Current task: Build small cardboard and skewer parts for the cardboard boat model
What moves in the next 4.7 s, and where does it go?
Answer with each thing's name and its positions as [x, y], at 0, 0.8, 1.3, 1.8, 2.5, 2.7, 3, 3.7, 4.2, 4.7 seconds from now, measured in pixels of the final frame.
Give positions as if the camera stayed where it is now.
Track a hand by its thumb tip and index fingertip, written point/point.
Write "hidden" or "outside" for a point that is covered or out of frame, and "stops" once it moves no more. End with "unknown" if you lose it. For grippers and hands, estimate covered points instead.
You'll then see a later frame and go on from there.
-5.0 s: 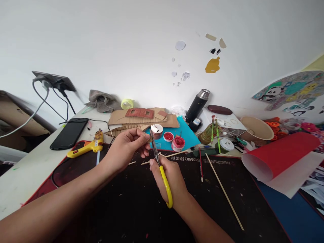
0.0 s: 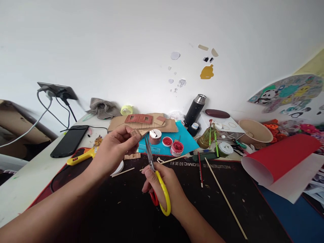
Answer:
small oval cardboard piece: [136, 134] [144, 136] [146, 138] [147, 139] [147, 140] [147, 141] [147, 142] stops
left hand: [144, 135]/[137, 139] [150, 139]/[142, 144] [152, 142]/[143, 144] [152, 141]/[144, 145] [153, 143]/[145, 146] [154, 143]/[147, 147] [155, 144]/[148, 147] [154, 145]/[147, 149] [151, 147]/[144, 147] [153, 147]/[144, 148]
right hand: [145, 167]/[143, 174] [148, 167]/[144, 168] [143, 170]/[145, 170] [142, 171]/[144, 170] [141, 173]/[144, 171] [140, 172]/[145, 172] [141, 171]/[146, 174] [144, 170]/[147, 174] [145, 172]/[147, 178] [146, 172]/[149, 180]

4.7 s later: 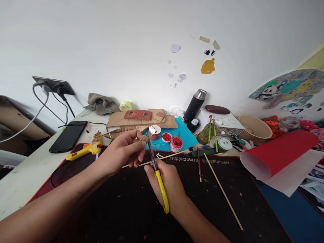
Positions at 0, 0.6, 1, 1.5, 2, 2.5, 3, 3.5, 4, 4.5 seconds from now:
scissors with yellow and red handles: [156, 171] [161, 166] [167, 162] [167, 162] [162, 163] [157, 167] stops
small oval cardboard piece: [144, 139] [141, 135] [148, 143] [154, 156] [149, 138] [143, 136] [145, 139] stops
left hand: [151, 142]/[143, 143] [146, 135]/[142, 143] [151, 143]/[146, 152] [161, 159]/[150, 162] [148, 135]/[146, 142] [144, 132]/[137, 138] [149, 135]/[139, 142] [149, 136]/[140, 144] stops
right hand: [145, 166]/[148, 175] [149, 158]/[152, 169] [154, 153]/[155, 161] [153, 155]/[155, 161] [152, 155]/[147, 160] [145, 163]/[144, 168] [144, 165]/[145, 170] stops

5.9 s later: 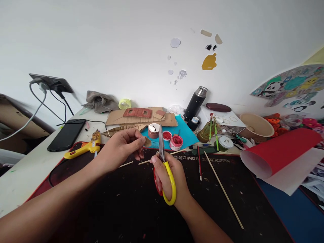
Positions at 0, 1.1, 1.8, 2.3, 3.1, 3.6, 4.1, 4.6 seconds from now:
scissors with yellow and red handles: [163, 163] [171, 158] [176, 156] [174, 156] [172, 157] stops
small oval cardboard piece: [147, 142] [157, 150] [156, 147] [158, 150] [157, 154] stops
left hand: [151, 139]/[143, 144] [155, 154]/[158, 144] [155, 151]/[155, 143] [156, 154]/[157, 146] [158, 153]/[150, 155] [158, 154]/[153, 156] [155, 160]/[158, 153] [157, 156]/[158, 150]
right hand: [152, 155]/[151, 164] [158, 152]/[161, 158] [166, 146]/[162, 152] [163, 148]/[163, 154] [160, 149]/[161, 157] [160, 149]/[162, 157] [161, 149]/[162, 157] [158, 152]/[159, 157]

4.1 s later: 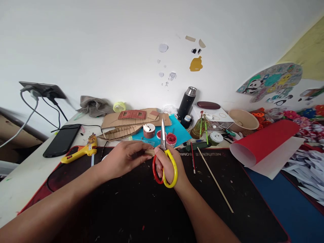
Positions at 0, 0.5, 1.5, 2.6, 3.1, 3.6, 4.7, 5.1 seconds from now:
scissors with yellow and red handles: [164, 151] [163, 151] [170, 151] [173, 177] stops
small oval cardboard piece: [150, 153] [150, 150] [148, 175] stops
left hand: [149, 156]/[153, 151] [151, 152]/[152, 148] [147, 171]/[144, 176] [145, 172]/[142, 175] [146, 172]/[142, 175] [144, 172]/[143, 176] [142, 174]/[142, 176] [142, 174]/[142, 175]
right hand: [154, 145]/[156, 153] [151, 148]/[154, 153] [158, 146]/[161, 152] [165, 184]/[175, 173] [174, 176]/[175, 171] [189, 155]/[188, 161] [205, 141]/[205, 130] [205, 137]/[202, 129]

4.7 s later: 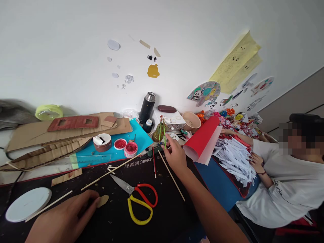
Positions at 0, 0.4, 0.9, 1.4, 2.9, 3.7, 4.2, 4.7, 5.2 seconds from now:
green paintbrush: [165, 134] [164, 134] [167, 135] [168, 134] [162, 147] [176, 145] [157, 157] [142, 165] [142, 167]
left hand: [95, 200]/[96, 201] [94, 200]/[95, 200] [94, 200]/[95, 200] [93, 200]/[94, 200] [97, 198]/[97, 202] [98, 198]/[97, 202] [98, 195]/[98, 194] [100, 204]/[100, 199] [101, 204]/[106, 191]
right hand: [164, 145]/[164, 134] [164, 141]/[162, 133] [166, 139]/[164, 133] [170, 140]/[165, 132] [176, 143]/[170, 145] [178, 143]/[173, 143] [164, 153]/[158, 154] [155, 159]/[150, 160] [153, 160]/[148, 163]

